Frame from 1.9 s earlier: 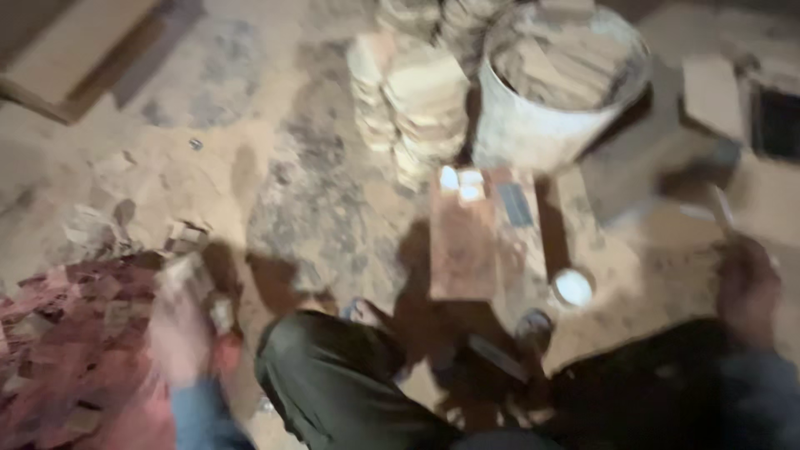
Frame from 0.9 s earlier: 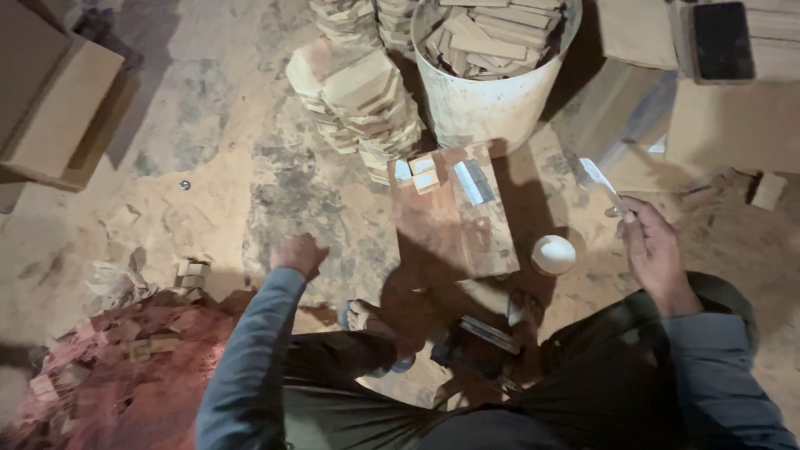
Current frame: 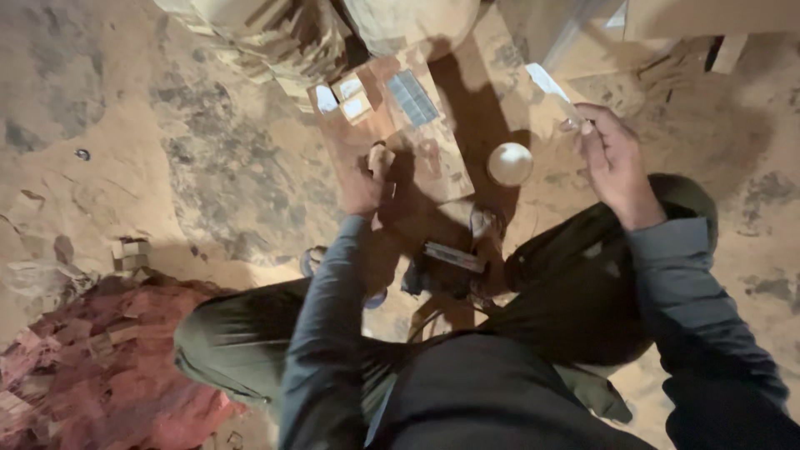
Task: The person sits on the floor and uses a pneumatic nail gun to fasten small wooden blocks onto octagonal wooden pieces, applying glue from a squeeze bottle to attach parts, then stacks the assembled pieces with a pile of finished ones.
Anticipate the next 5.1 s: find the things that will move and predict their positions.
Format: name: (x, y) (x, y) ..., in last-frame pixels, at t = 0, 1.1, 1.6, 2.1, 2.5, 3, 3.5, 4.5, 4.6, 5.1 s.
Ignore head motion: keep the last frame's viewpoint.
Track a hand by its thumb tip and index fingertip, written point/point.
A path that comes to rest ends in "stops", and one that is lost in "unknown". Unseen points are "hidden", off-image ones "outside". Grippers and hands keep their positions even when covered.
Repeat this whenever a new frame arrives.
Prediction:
flat glue spreader stick: (555, 95) (546, 107) (488, 156) (421, 190) (411, 202) (415, 200) (403, 183) (411, 167) (411, 168) (421, 186)
small wooden block: (380, 157) (381, 179) (386, 176) (378, 173) stops
small wooden block: hidden (378, 209) (395, 195) (398, 192) stops
left hand: (384, 155)/(369, 155) (374, 229)/(356, 164) (409, 212)/(369, 171) (409, 212)/(375, 167) (408, 202)/(377, 166) (400, 211)/(372, 158) (406, 209)/(369, 156) stops
right hand: (584, 126)/(571, 117) (572, 134)/(562, 126) (511, 188)/(501, 174) (440, 208)/(433, 197) (429, 224)/(422, 205) (433, 223)/(424, 201) (426, 202)/(416, 183) (441, 185)/(417, 166) (442, 185)/(417, 165) (454, 201)/(427, 184)

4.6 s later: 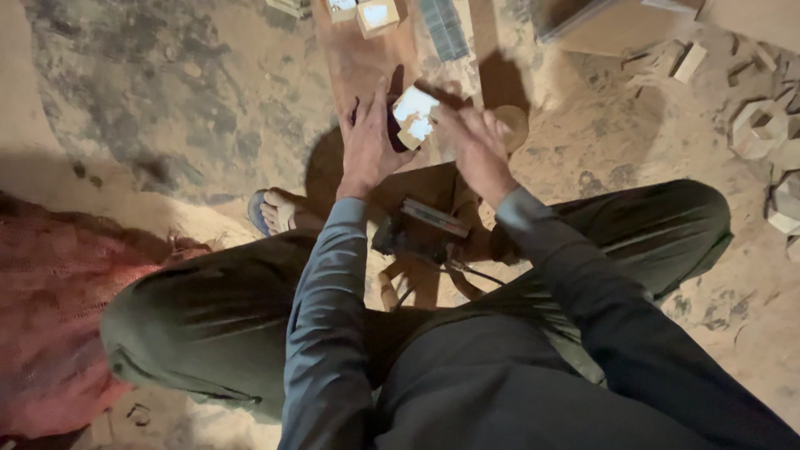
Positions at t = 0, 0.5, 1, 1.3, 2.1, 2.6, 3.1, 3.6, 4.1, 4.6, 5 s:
flat glue spreader stick: (432, 109) (442, 134) (531, 123) (520, 127) hidden hidden hidden hidden hidden hidden hidden
small wooden block: (411, 105) (411, 105) (414, 106) (392, 96) (346, 25) stops
small wooden block: (416, 131) (416, 131) (415, 131) (394, 124) (359, 45) (359, 45) (359, 45) (359, 45) (362, 57) hidden hidden
pale octagonal wooden piece: hidden hidden hidden hidden hidden hidden outside (168, 4) (180, 25) (362, 103) (392, 128)
left hand: (414, 153)/(380, 76) (415, 153)/(381, 78) (417, 157)/(385, 85) (399, 142)/(366, 90) (358, 122)/(349, 137) (258, 57)/(236, 91) outside (84, 22)/(138, 47) (140, 36)/(126, 13) (332, 97)/(336, 83) (376, 117)/(376, 107)
right hand: (464, 137)/(443, 107) (476, 158)/(452, 131) (542, 144)/(539, 127) (522, 135)/(520, 126) outside outside outside (392, 38)/(392, 39) (346, 78)/(367, 43) (409, 153)/(400, 127) (425, 130)/(425, 108)

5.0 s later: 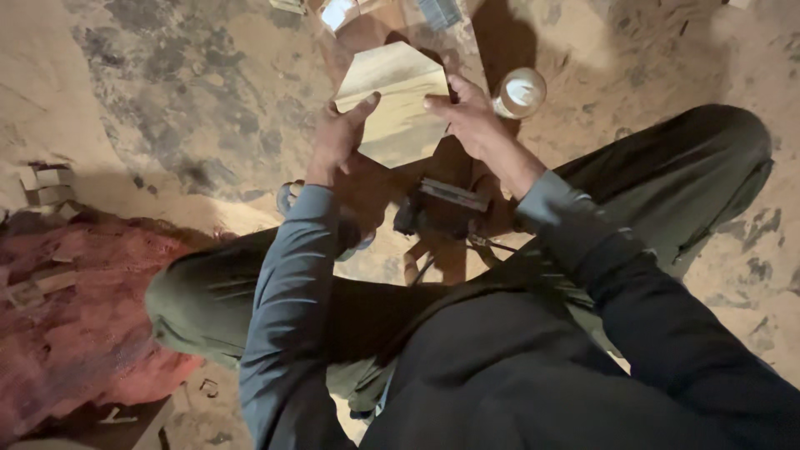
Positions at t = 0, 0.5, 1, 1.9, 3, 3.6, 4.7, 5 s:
blue pneumatic nail gun: (441, 210) (441, 210) (441, 210) (441, 210) (422, 219) (446, 95) (444, 91) (440, 73)
left hand: (373, 94)/(374, 85) (383, 101)/(376, 78) (376, 97)/(356, 82) (389, 86)/(383, 55) (385, 115)/(380, 108) (387, 112)/(380, 99) stops
right hand: (425, 101)/(425, 80) (417, 101)/(420, 83) (421, 102)/(438, 72) (410, 144)/(419, 115) (410, 230)/(405, 204) (453, 127)/(463, 119) (456, 119)/(478, 111) (442, 106)/(438, 89)

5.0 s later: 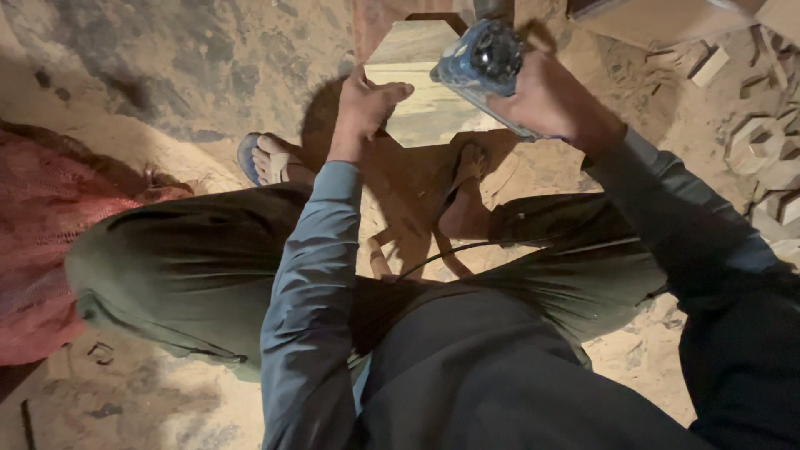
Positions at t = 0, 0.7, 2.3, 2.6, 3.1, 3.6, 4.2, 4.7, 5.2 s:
small wooden block: hidden hidden outside outside outside outside outside (411, 91) hidden
pale octagonal wooden piece: (422, 82) (422, 83) (676, 150) hidden hidden hidden hidden hidden hidden
pale octagonal wooden piece: hidden hidden hidden hidden hidden outside outside (263, 116) (420, 120)
blue pneumatic nail gun: (481, 65) (474, 81) (420, 205) stops
left hand: (409, 85)/(391, 65) (405, 86)/(392, 69) (386, 81)/(381, 88) (344, 67)/(336, 78) (355, 54)/(349, 55) (329, 17)/(304, 0) (240, 12)/outside (349, 77)/(352, 90) (368, 106)/(381, 111)
right hand: (483, 103)/(483, 84) (486, 116)/(496, 106) (671, 175)/(668, 156) (646, 124)/(658, 131) outside outside outside (432, 95)/(432, 91) (493, 138)/(475, 123)

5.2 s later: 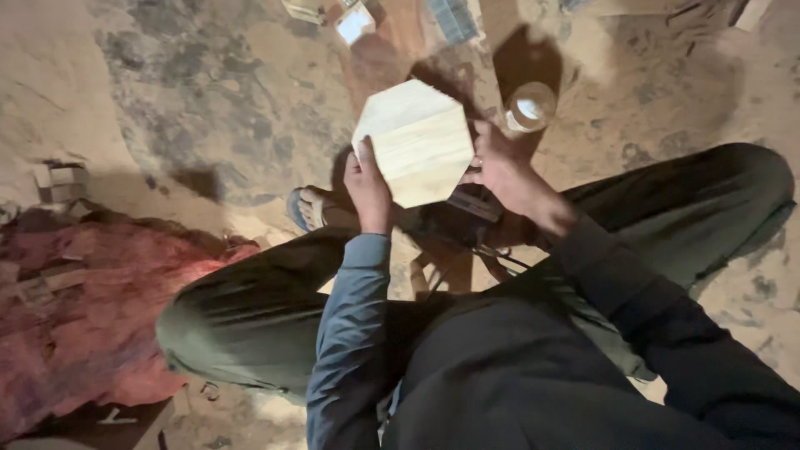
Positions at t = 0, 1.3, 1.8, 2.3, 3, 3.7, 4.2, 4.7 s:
pale octagonal wooden piece: (414, 143) (398, 132) (406, 128) (409, 125) (409, 124) (412, 122) (414, 119) (417, 117)
blue pneumatic nail gun: (456, 219) (456, 219) (456, 219) (456, 219) (456, 219) (439, 212) (469, 115) (453, 108)
left hand: (366, 142)/(380, 143) (383, 142)/(376, 133) (386, 140)/(382, 120) (390, 111)/(381, 88) (389, 112)/(383, 85) (394, 107)/(388, 80) (398, 103)/(390, 80) (401, 101)/(390, 78)
right hand: (482, 142)/(465, 133) (418, 127)/(436, 105) (428, 133)/(425, 122) (425, 139)/(421, 128) (430, 139)/(421, 130) (424, 229)/(421, 206) (469, 164)/(452, 125) (457, 142)/(442, 127)

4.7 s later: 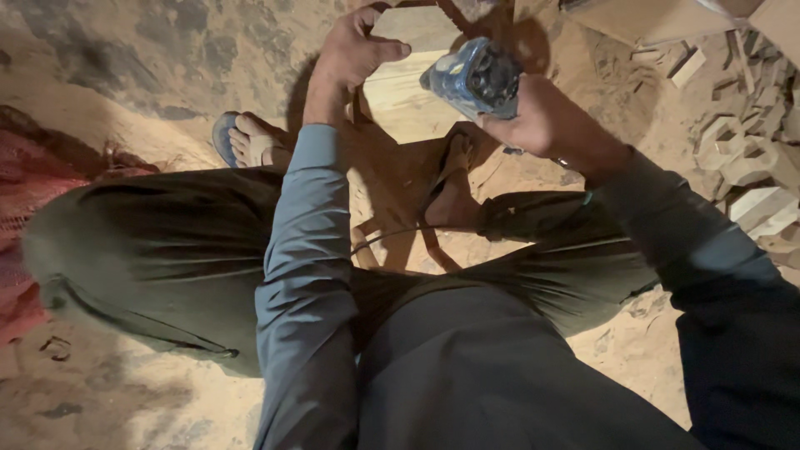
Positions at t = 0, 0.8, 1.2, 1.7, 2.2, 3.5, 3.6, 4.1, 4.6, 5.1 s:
small wooden block: outside outside outside outside outside outside outside outside outside (414, 85)
pale octagonal wooden piece: (416, 74) (418, 73) (418, 73) (315, 46) (454, 122) hidden hidden hidden hidden hidden
orange-striped octagonal wooden piece: hidden hidden hidden hidden hidden outside outside (524, 58) (519, 48) (486, 76)
blue pneumatic nail gun: (475, 81) (479, 72) (495, 85) (410, 175) (397, 186) stops
left hand: (405, 49)/(397, 15) (406, 52)/(397, 16) (404, 51)/(399, 25) (349, 41)/(381, 25) (426, 63)/(410, 55) outside outside (410, 59)/(398, 6) outside (399, 87)/(427, 59)
right hand: (483, 124)/(468, 101) (489, 116)/(473, 93) (503, 142)/(495, 120) (386, 199)/(379, 171) (509, 141)/(508, 111) (465, 124)/(458, 117) (493, 97)/(476, 89) (549, 92)/(546, 66) (552, 83)/(551, 64) (541, 84)/(534, 88)

